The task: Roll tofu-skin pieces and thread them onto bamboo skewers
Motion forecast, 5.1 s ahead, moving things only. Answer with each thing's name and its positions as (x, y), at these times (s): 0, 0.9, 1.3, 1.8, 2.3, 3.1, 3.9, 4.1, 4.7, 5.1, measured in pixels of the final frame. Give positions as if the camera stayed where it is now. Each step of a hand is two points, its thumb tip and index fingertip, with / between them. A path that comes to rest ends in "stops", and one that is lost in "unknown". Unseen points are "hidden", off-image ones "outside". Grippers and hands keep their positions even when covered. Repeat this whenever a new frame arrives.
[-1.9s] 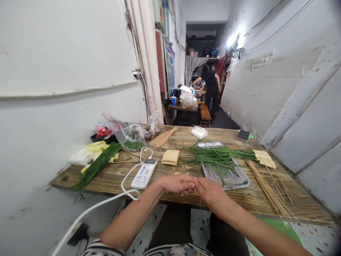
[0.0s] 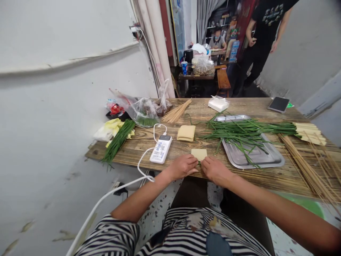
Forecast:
left hand: (198, 170)/(199, 165) (195, 168)/(200, 166) (196, 167)/(200, 166) (197, 167)/(199, 166) (197, 167)/(199, 166) (201, 166)/(202, 163) (201, 164)/(202, 162) (202, 163)/(202, 164) stops
right hand: (203, 169)/(204, 169) (205, 169)/(201, 166) (203, 166)/(201, 166) (203, 164)/(204, 168) (204, 168)/(204, 167) (203, 163)/(204, 168) (203, 161)/(203, 165) (203, 162)/(203, 164) (206, 167)/(200, 166) (204, 166)/(202, 165)

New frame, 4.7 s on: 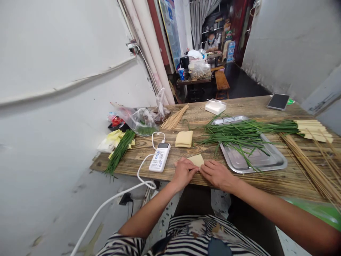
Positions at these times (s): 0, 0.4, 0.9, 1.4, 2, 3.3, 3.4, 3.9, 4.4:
right hand: (204, 174)/(198, 172) (202, 172)/(201, 171) (200, 169)/(205, 172) (200, 168)/(201, 170) (198, 168)/(204, 171) (199, 169)/(203, 170) (199, 169)/(203, 171) (197, 167)/(200, 168) (197, 164)/(202, 167)

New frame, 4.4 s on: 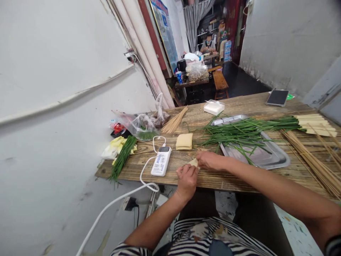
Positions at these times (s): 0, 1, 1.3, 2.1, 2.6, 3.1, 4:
left hand: (197, 171)/(199, 170) (196, 167)/(197, 168) (194, 166)/(196, 169) (193, 164)/(194, 168) (192, 166)/(194, 164) (191, 164)/(193, 165) (192, 166)/(197, 166)
right hand: (198, 166)/(204, 169) (197, 165)/(203, 167) (198, 167)/(199, 167) (198, 168)/(195, 165) (195, 163)/(195, 163) (197, 161)/(197, 161) (313, 171)/(308, 167)

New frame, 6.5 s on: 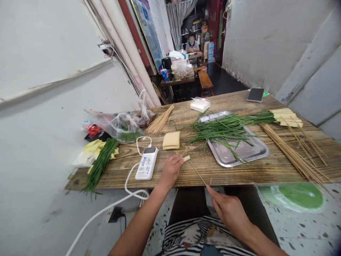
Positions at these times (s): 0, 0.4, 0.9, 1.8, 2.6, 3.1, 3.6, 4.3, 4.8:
pale tofu-skin piece: (185, 159) (185, 160) (185, 160) (185, 159) (185, 159) (185, 160) (186, 159) (241, 146) (241, 146)
bamboo skewer: (201, 178) (201, 178) (200, 179) (199, 180) (196, 174) (196, 173) (197, 172) (259, 162) (260, 163)
left hand: (182, 163)/(187, 160) (182, 163)/(187, 160) (182, 163)/(187, 161) (182, 163)/(188, 161) (182, 163)/(188, 160) (182, 163)/(187, 160) (184, 164)/(188, 161) (191, 161)/(195, 156) (184, 155)/(187, 151)
right hand: (215, 197)/(206, 186) (214, 196)/(205, 185) (214, 197)/(203, 185) (212, 196)/(203, 186) (205, 186)/(198, 177) unknown

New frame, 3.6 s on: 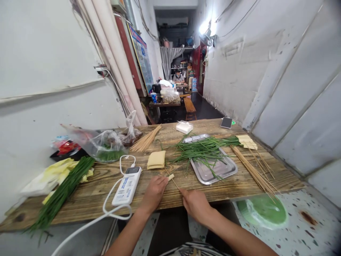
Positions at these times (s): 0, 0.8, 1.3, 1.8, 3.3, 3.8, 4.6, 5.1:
pale tofu-skin piece: (170, 178) (217, 164) stops
bamboo skewer: (180, 190) (229, 177) (231, 179) (234, 181) stops
pale tofu-skin piece: hidden hidden hidden (156, 157) (170, 182) stops
left hand: (168, 182)/(172, 179) (174, 179)/(178, 174) (168, 174)/(171, 170) (155, 161)/(156, 160) (168, 190)/(171, 189) (166, 189)/(169, 186) (167, 187)/(173, 181) (201, 151)/(200, 147)
right hand: (186, 197)/(181, 192) (235, 182)/(232, 177) (212, 165)/(203, 161) (167, 157)/(163, 154) (214, 146)/(215, 150) (208, 143)/(208, 143) (216, 135)/(217, 139) (203, 145)/(206, 148)

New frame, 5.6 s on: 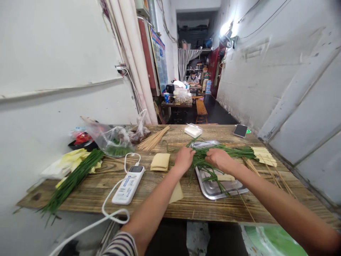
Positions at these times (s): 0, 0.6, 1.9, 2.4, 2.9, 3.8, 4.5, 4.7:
small bunch of green chives: (199, 156) (199, 153) (211, 184) (202, 178) (201, 182) (200, 180) stops
left hand: (196, 152)/(194, 154) (192, 154)/(192, 156) (205, 182)/(209, 167) (194, 180)/(196, 187) (197, 188)/(194, 197) (194, 179)/(196, 189) (195, 175)/(198, 184) (196, 182)/(202, 184)
right hand: (207, 160)/(210, 164) (208, 155)/(211, 159) (201, 181)/(206, 184) (215, 159)/(208, 164) (207, 163)/(200, 165) (202, 180)/(208, 188) (198, 176)/(196, 181) (198, 177)/(195, 180)

